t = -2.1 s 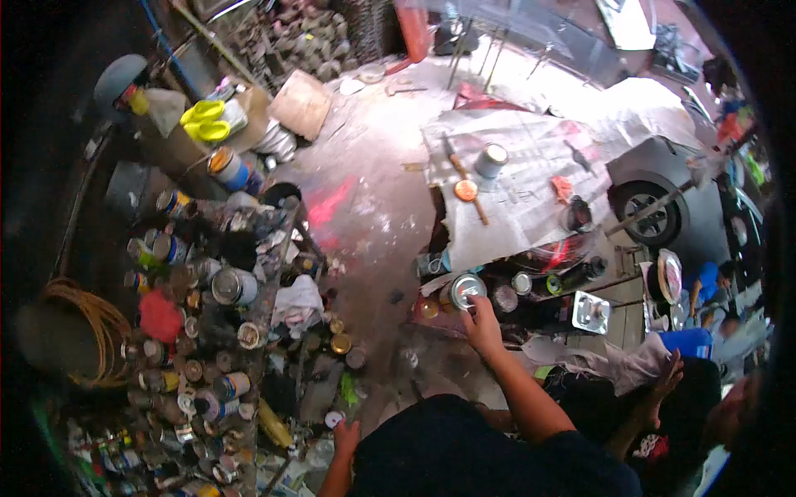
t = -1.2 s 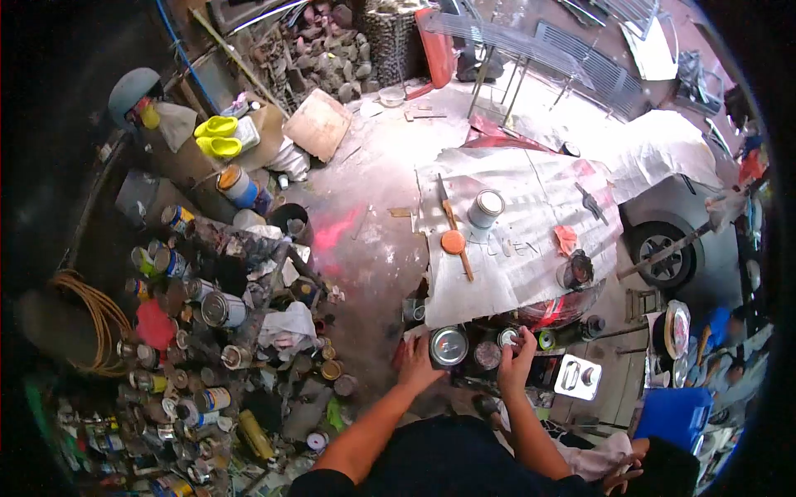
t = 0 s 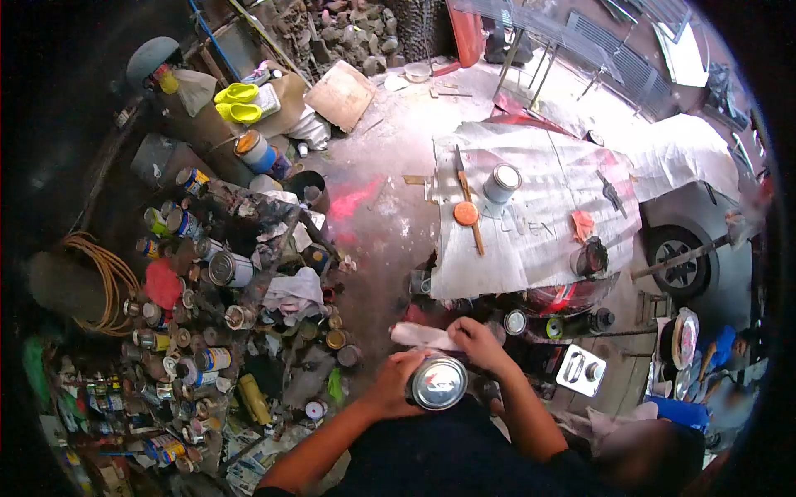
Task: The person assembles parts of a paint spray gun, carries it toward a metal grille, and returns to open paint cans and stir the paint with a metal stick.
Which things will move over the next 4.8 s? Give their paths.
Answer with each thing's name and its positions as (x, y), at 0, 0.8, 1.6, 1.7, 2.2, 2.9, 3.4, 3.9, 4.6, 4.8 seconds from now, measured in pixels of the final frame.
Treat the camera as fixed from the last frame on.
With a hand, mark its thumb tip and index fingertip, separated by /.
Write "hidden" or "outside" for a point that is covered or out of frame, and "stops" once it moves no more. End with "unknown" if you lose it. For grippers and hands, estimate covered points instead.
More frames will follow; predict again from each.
silver-lidded paint can: (438, 383) (334, 390) (310, 491) outside (329, 482) (323, 437) stops
small white rag: (423, 335) (449, 308) stops
dark paint-stained cup: (591, 258) (599, 243) (316, 393) (300, 453) (323, 456) (283, 422) hidden hidden hidden hidden
left hand: (427, 404)/(426, 354) (355, 409)/(300, 386) outside outside (332, 488)/(315, 495) (321, 443)/(309, 448) (338, 457)/(333, 453) outside/(342, 492) (345, 435)/(338, 426) (350, 423)/(344, 414)
right hand: (454, 335)/(452, 331) (587, 246)/(609, 229) (330, 404)/(312, 375) (307, 464)/(287, 439) (326, 465)/(315, 451) (290, 430)/(281, 418) (335, 442)/(328, 427) (362, 460)/(363, 444) (373, 414)/(378, 403) (375, 419)/(380, 407)

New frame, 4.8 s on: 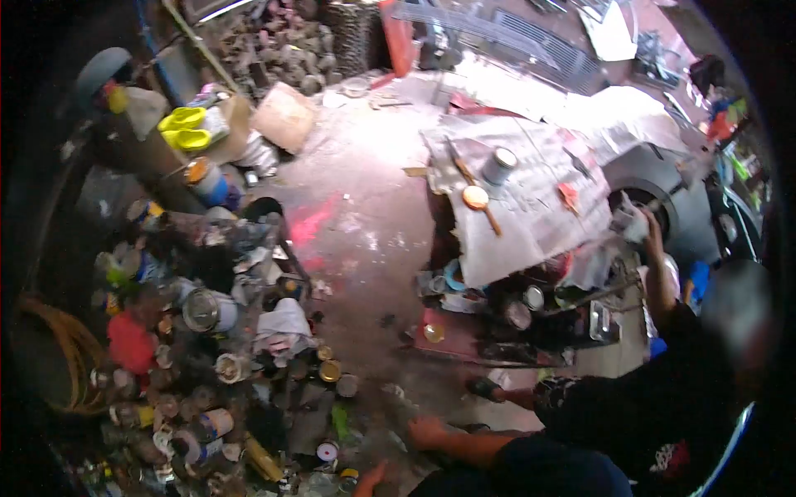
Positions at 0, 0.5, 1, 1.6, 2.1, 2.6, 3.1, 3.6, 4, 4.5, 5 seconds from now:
gold-lidded paint can: (330, 370) (330, 370) (330, 370) (330, 368) (329, 367) (314, 410) (399, 400) (495, 341) (486, 323) (472, 327) (501, 335)
left hand: (386, 453)/(374, 446) (346, 448)/(335, 440) (346, 397)/(324, 394) (339, 368)/(315, 362) (334, 370)/(315, 359) (327, 430)/(304, 400) (399, 419)/(376, 382) (509, 361)/(493, 320) (502, 340)/(496, 299) (433, 377)/(412, 369) (422, 332)/(417, 331)
right hand: (415, 440)/(414, 426) (413, 443)/(417, 425) (399, 431)/(408, 411) (410, 428)/(420, 407) (404, 428)/(413, 407) (416, 440)/(426, 415) (519, 399)/(535, 376) (554, 367)/(563, 343) (554, 373)/(557, 346) (487, 347)/(467, 302) (512, 354)/(499, 311)

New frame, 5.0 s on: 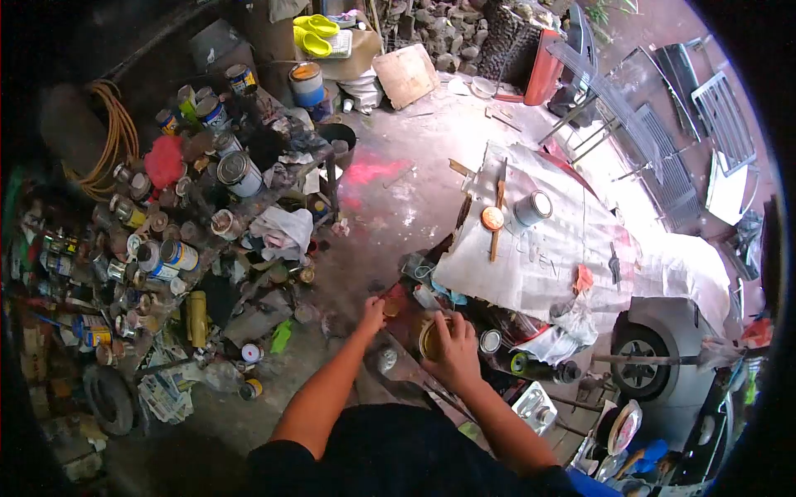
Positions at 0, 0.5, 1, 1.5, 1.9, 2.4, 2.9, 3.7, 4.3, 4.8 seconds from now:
gold-lidded paint can: (432, 339) (420, 342) (413, 326) (420, 320) (426, 325) (435, 320) (440, 319) (430, 324) stops
small cup of amber liquid: (391, 306) (393, 302) (295, 361) (190, 350) (165, 299) (168, 294) (167, 294) (167, 294) hidden hidden
paint spray gun with metal cup: hidden hidden hidden hidden hidden hidden (202, 204) (202, 204) (211, 185) (184, 174)
left hand: (382, 299)/(381, 297) (386, 297)/(381, 298) (292, 358)/(285, 355) (190, 349)/(194, 351) (164, 301)/(166, 303) (166, 293)/(169, 296) (226, 362)/(222, 362) (215, 266)/(209, 264) (211, 192)/(196, 199) (183, 182)/(177, 178)
right hand: (428, 359)/(439, 313) (425, 369)/(435, 320) (408, 344)/(413, 298) (402, 331)/(432, 298) (414, 327)/(440, 300) (424, 334)/(434, 297) (428, 334)/(443, 299) (422, 315)/(441, 306) (420, 321)/(442, 300) (414, 327)/(439, 302)

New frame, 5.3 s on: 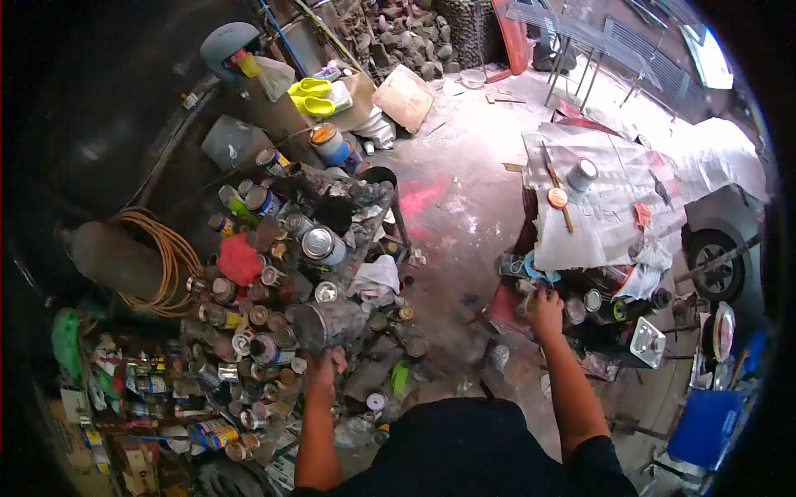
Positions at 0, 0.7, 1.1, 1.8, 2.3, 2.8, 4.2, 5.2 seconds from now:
paint spray gun with metal cup: (326, 328) (471, 352) (484, 328) (467, 323) (459, 314) (447, 307) (499, 390) (538, 402)
round gray spray cup lid: (307, 328) (475, 341) (585, 296) (596, 239) stops
metal spray gun air cap: hidden hidden hidden hidden hidden hidden (543, 434) (593, 428)
left hand: (336, 350)/(330, 342) (466, 367)/(456, 342) (472, 343)/(454, 317) (463, 338)/(446, 324) (462, 332)/(463, 338) (448, 328)/(449, 335) (475, 399)/(475, 370) (536, 422)/(532, 422)
right hand: (528, 316)/(543, 287) (487, 370)/(482, 342) (605, 272)/(586, 272) (634, 223)/(624, 222) (574, 391)/(570, 393) (531, 457)/(529, 453) (537, 447)/(546, 434) (588, 435)/(594, 425)

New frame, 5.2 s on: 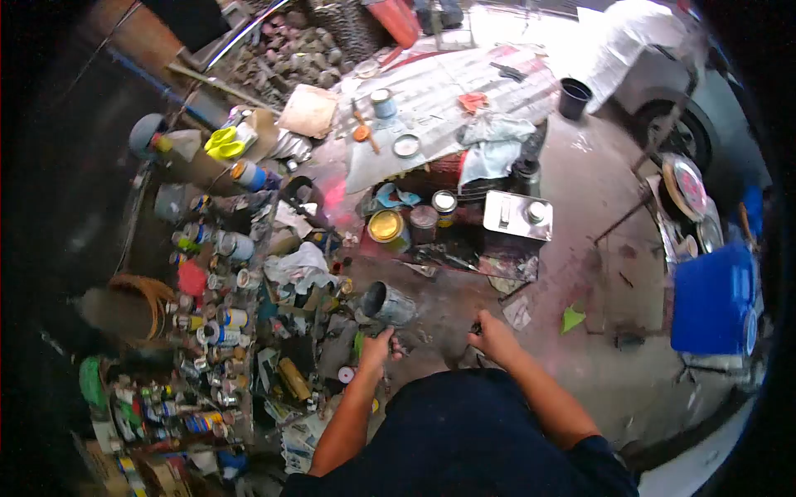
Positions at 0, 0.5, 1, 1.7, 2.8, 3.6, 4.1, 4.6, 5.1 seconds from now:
paint spray gun with metal cup: (389, 308) (382, 336) (340, 363) (365, 371) (334, 366) (346, 381) (359, 380) (376, 373) (373, 379)
metal spray gun air cap: (476, 328) (468, 326) (426, 360) (432, 364) (433, 366) (439, 359) (443, 367) stops
left hand: (392, 329)/(393, 331) (390, 358)/(400, 344) (346, 382)/(367, 347) (369, 389)/(403, 366) (334, 380)/(370, 353) (357, 386)/(380, 355) (369, 386)/(397, 366) (391, 398)/(409, 377) (393, 402)/(408, 384)
right hand: (470, 336)/(478, 324) (462, 336)/(461, 323) (431, 375)/(418, 350) (434, 368)/(430, 350) (423, 384)/(425, 355) (436, 371)/(430, 350) (441, 382)/(430, 359) (448, 383)/(439, 363) (439, 381)/(431, 366)

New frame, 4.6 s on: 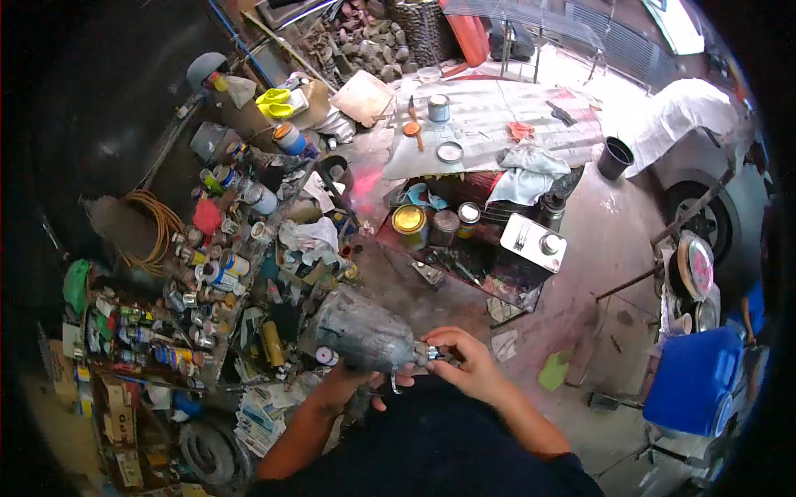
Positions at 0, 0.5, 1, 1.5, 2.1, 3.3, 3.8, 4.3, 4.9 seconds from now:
paint spray gun with metal cup: (369, 335) (364, 341) (363, 342) (344, 349) (259, 311) (247, 304) (243, 295) (246, 292) (244, 287)
metal spray gun air cap: (433, 353) (429, 356) (426, 355) (405, 348) (313, 310) (282, 292) (282, 285) stops
left hand: (379, 361)/(398, 351) (377, 366)/(394, 358) (374, 370)/(390, 355) (339, 348)/(369, 340) (244, 308)/(289, 301) (227, 294)/(264, 286) (228, 291)/(267, 289) (242, 288)/(275, 294) (240, 286)/(274, 288)
right hand: (433, 365)/(431, 343) (425, 363)/(421, 347) (423, 369)/(420, 347) (402, 344)/(400, 332) (309, 326)/(307, 301) (276, 285)/(281, 283) (283, 297)/(279, 278) stops

